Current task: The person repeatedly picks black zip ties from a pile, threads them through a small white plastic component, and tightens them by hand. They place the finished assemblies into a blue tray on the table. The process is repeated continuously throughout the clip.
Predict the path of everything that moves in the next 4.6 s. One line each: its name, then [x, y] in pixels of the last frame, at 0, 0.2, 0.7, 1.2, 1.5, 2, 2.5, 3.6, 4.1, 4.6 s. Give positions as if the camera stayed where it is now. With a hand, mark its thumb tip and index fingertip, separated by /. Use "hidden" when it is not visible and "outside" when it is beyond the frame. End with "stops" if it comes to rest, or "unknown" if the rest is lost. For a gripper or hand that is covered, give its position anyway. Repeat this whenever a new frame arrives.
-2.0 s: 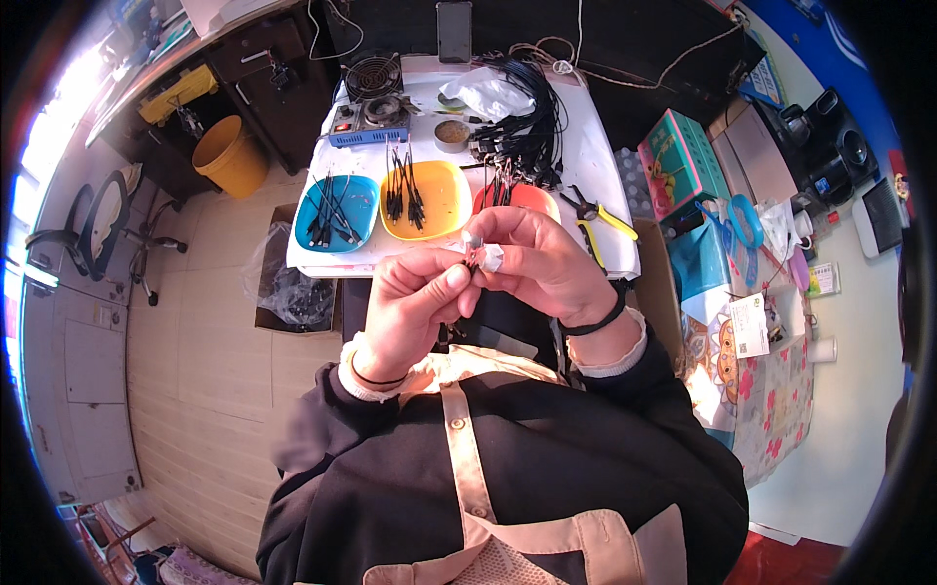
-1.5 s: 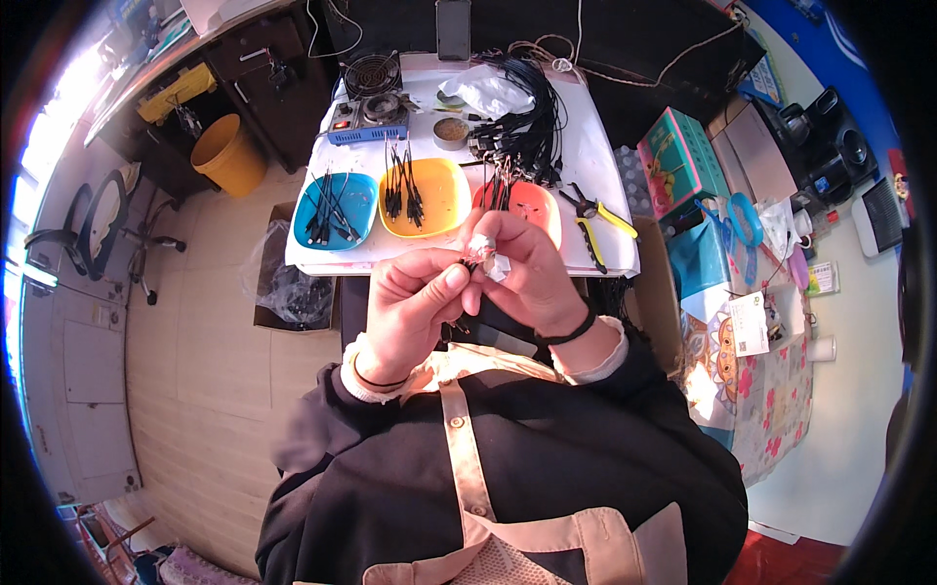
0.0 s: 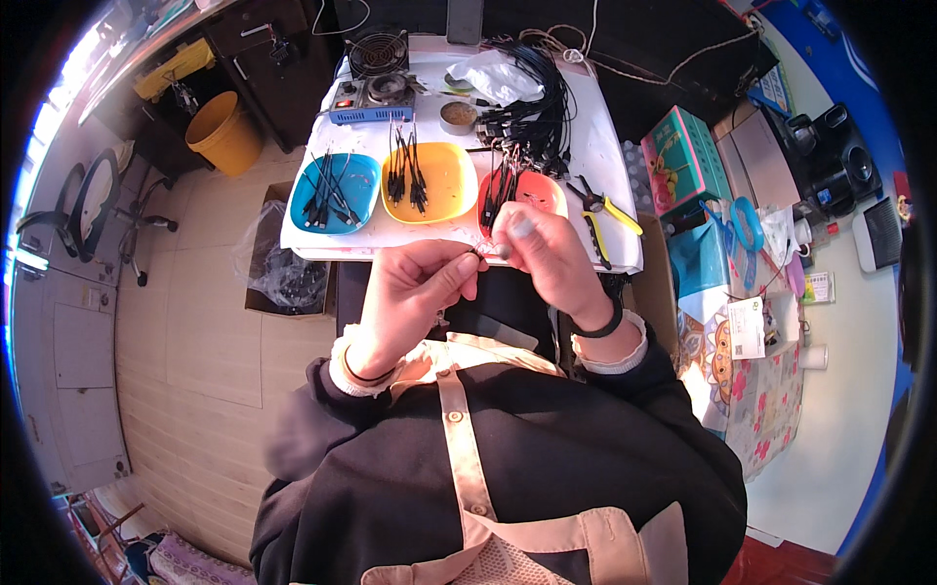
bundle of black cables: [480, 257] [476, 259] [474, 269] [492, 286] [487, 292] [488, 284] [481, 283] [474, 318] [474, 309] [475, 306]
left hand: [470, 260]/[483, 264] [475, 265]/[484, 274] [462, 270]/[472, 286] [472, 302]/[486, 281] [475, 303]/[485, 298] [462, 310]/[482, 280] [466, 302]/[475, 283] [466, 317]/[474, 318] [466, 313]/[474, 308] [466, 308]/[475, 305]
right hand: [498, 231]/[503, 247] [480, 252]/[496, 250] [502, 279]/[500, 247] [514, 287]/[507, 284] [514, 297]/[516, 282] [507, 280]/[496, 290] [491, 286]/[491, 287] [494, 324]/[492, 305] [505, 319]/[504, 296] [503, 306]/[497, 295]

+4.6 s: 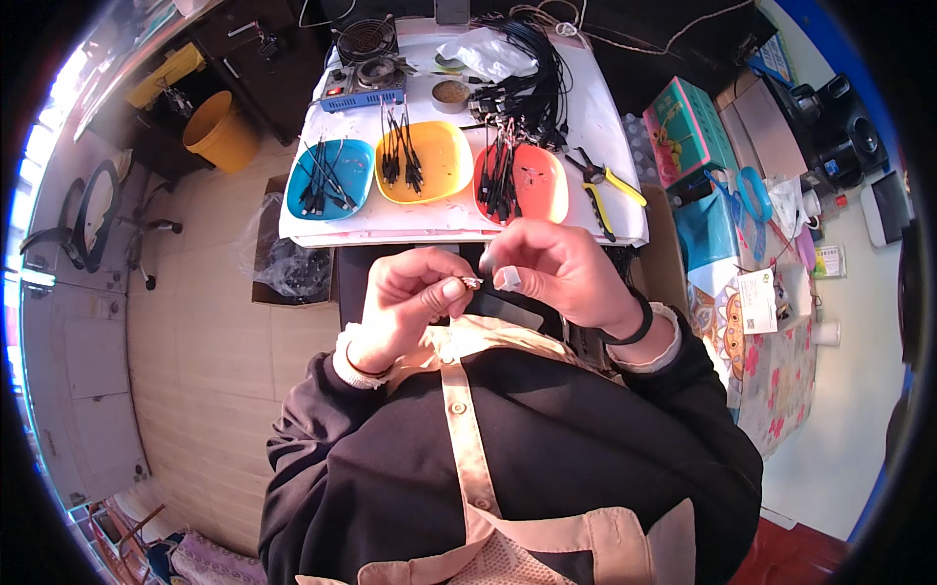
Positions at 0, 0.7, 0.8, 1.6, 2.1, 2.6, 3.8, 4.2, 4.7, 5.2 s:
bundle of black cables: [470, 282] [464, 209] [462, 196] [429, 95] [437, 111] [440, 107] [356, 81] [360, 71] [455, 107] [707, 210]
left hand: [461, 285]/[470, 281] [454, 215]/[462, 211] [453, 201]/[461, 200] [445, 93]/[444, 89] [451, 103]/[450, 101] [454, 99]/[453, 96] [357, 81]/[357, 82] [365, 72]/[365, 69] [438, 60]/[451, 49] [358, 166]/[365, 157]
right hand: [498, 281]/[493, 269] [475, 216]/[481, 197] [469, 198]/[475, 183] [541, 101]/[526, 118] [542, 130]/[535, 146] [544, 132]/[537, 147] [516, 145]/[515, 158] [519, 151]/[516, 163] [469, 167]/[453, 172] [700, 223]/[688, 235]

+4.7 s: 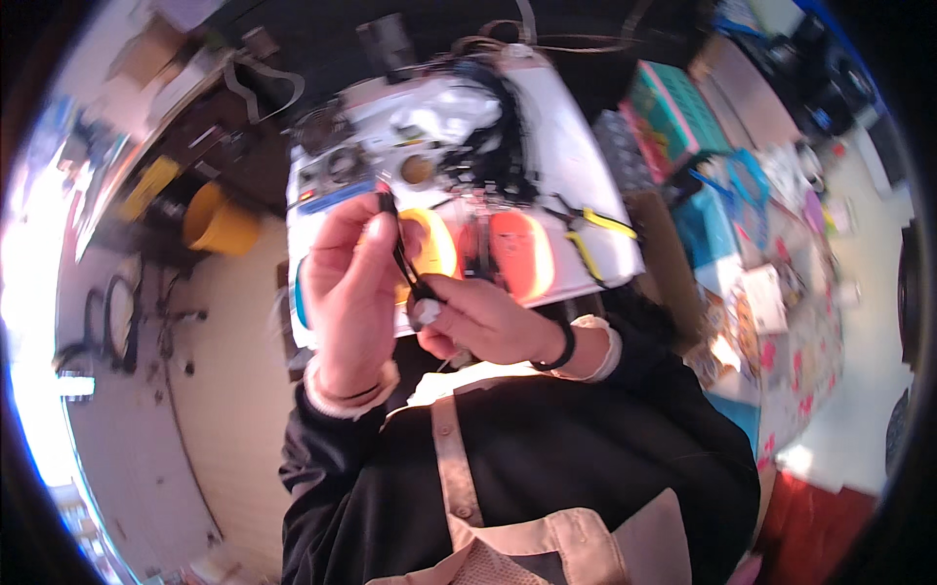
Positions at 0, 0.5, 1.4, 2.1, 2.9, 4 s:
bundle of black cables: [403, 256] [699, 219] hidden hidden hidden hidden
bundle of black cables: hidden hidden [316, 270] [353, 302] [432, 302] [442, 305]
left hand: [368, 223]/[380, 194] [345, 290]/[349, 277] [324, 265]/[320, 263] [337, 265]/[345, 254] [427, 303]/[434, 296] [435, 312]/[441, 300]
right hand: [432, 308]/[422, 306] [693, 236]/[684, 249] [447, 229]/[449, 227] [398, 276]/[403, 277] [447, 292]/[444, 282] [455, 291]/[441, 282]

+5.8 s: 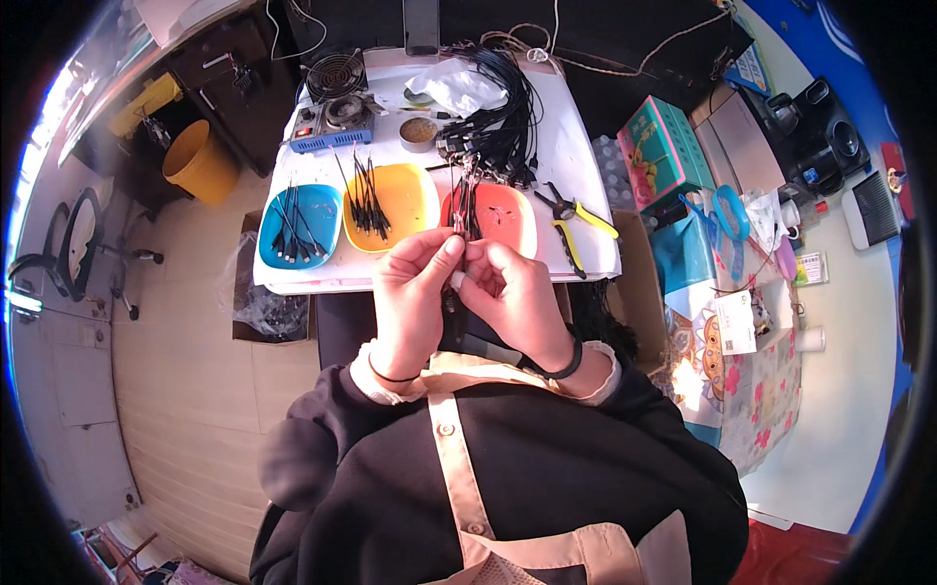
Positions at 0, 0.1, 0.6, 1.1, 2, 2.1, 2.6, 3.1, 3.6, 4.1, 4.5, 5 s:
bundle of black cables: [454, 263] [451, 273] [472, 264] [478, 279] [420, 271] [415, 267] [361, 214] [423, 320] [464, 268] [469, 283] [468, 286] [476, 300]
long black USB cable: hidden hidden hidden hidden [538, 126] [543, 115] [401, 303] [441, 272] hidden hidden hidden hidden
left hand: [453, 244]/[462, 231] [454, 253]/[463, 241] [470, 272]/[468, 258] [466, 280]/[481, 281] [421, 247]/[434, 253] [412, 240]/[426, 245] [342, 159]/[372, 161] [416, 323]/[434, 319] [456, 274]/[464, 269] [465, 290]/[478, 290] [457, 293]/[475, 291] [466, 308]/[484, 305]
right hand: [458, 275]/[470, 270] [464, 281]/[477, 278] [490, 263]/[491, 256] [498, 267]/[488, 266] [546, 110]/[547, 121] [560, 93]/[558, 108] [415, 332]/[432, 329] [476, 230]/[464, 219] [504, 264]/[493, 259] [490, 289]/[494, 280] [494, 288]/[486, 273] [497, 280]/[485, 268]

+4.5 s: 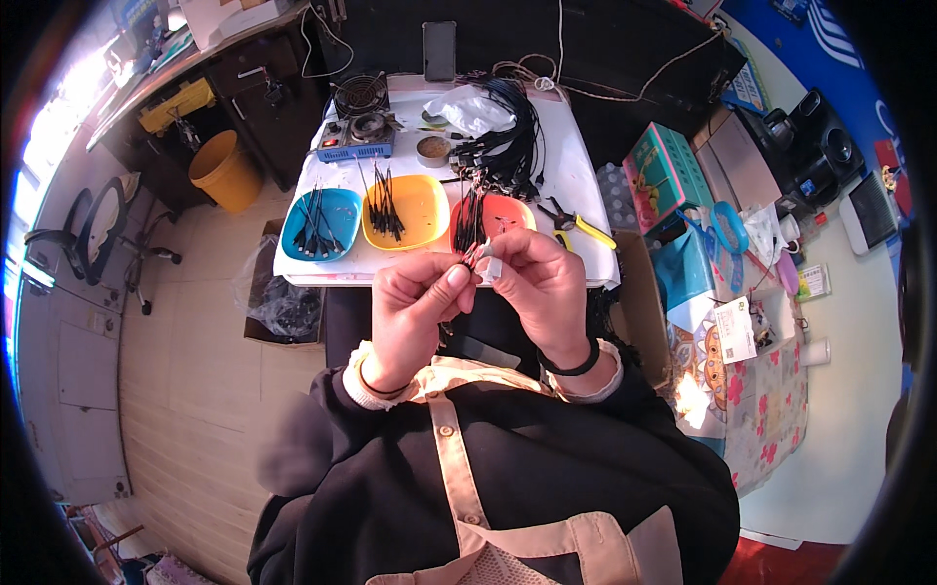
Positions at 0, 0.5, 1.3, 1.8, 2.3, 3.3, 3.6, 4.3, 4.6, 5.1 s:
bundle of black cables: [468, 263] [475, 279] [463, 271] [452, 309] [463, 321] [452, 317] [455, 318] [449, 338] [442, 337] [454, 332]
left hand: [459, 268]/[475, 268] [466, 285]/[482, 283] [458, 280]/[468, 278] [443, 312]/[451, 323] [452, 328]/[458, 333] [447, 329]/[448, 322] [450, 332]/[449, 320] [439, 340]/[446, 337] [430, 339]/[437, 340] [436, 333]/[444, 326]
right hand: [491, 264]/[485, 252] [495, 260]/[485, 252] [471, 256]/[479, 270] [484, 315]/[481, 284] [481, 319]/[481, 306] [472, 324]/[470, 311] [466, 320]/[470, 309] [488, 307]/[486, 298] [475, 329]/[466, 304] [461, 319]/[455, 329]

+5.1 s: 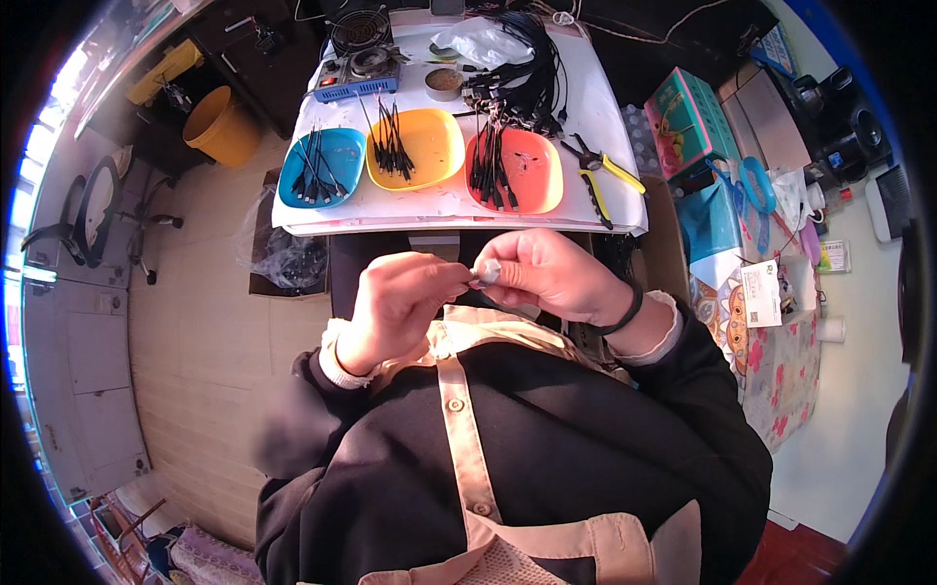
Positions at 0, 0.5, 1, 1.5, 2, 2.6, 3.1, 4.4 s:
bundle of black cables: [474, 282] [477, 285] [476, 279] [473, 229] [415, 116] [426, 96] [422, 80] [398, 114]
left hand: [453, 283]/[462, 276] [461, 290]/[465, 278] [463, 272]/[481, 276] [459, 228]/[474, 233] [438, 106]/[438, 111] [439, 88]/[431, 91] [425, 79]/[420, 78] [392, 77]/[403, 72]
right hand: [482, 268]/[474, 279] [489, 286]/[483, 287] [488, 276]/[490, 259] [479, 229]/[487, 217] [505, 146]/[499, 135] [511, 167]/[505, 165] [508, 176]/[506, 175] [416, 161]/[412, 132]

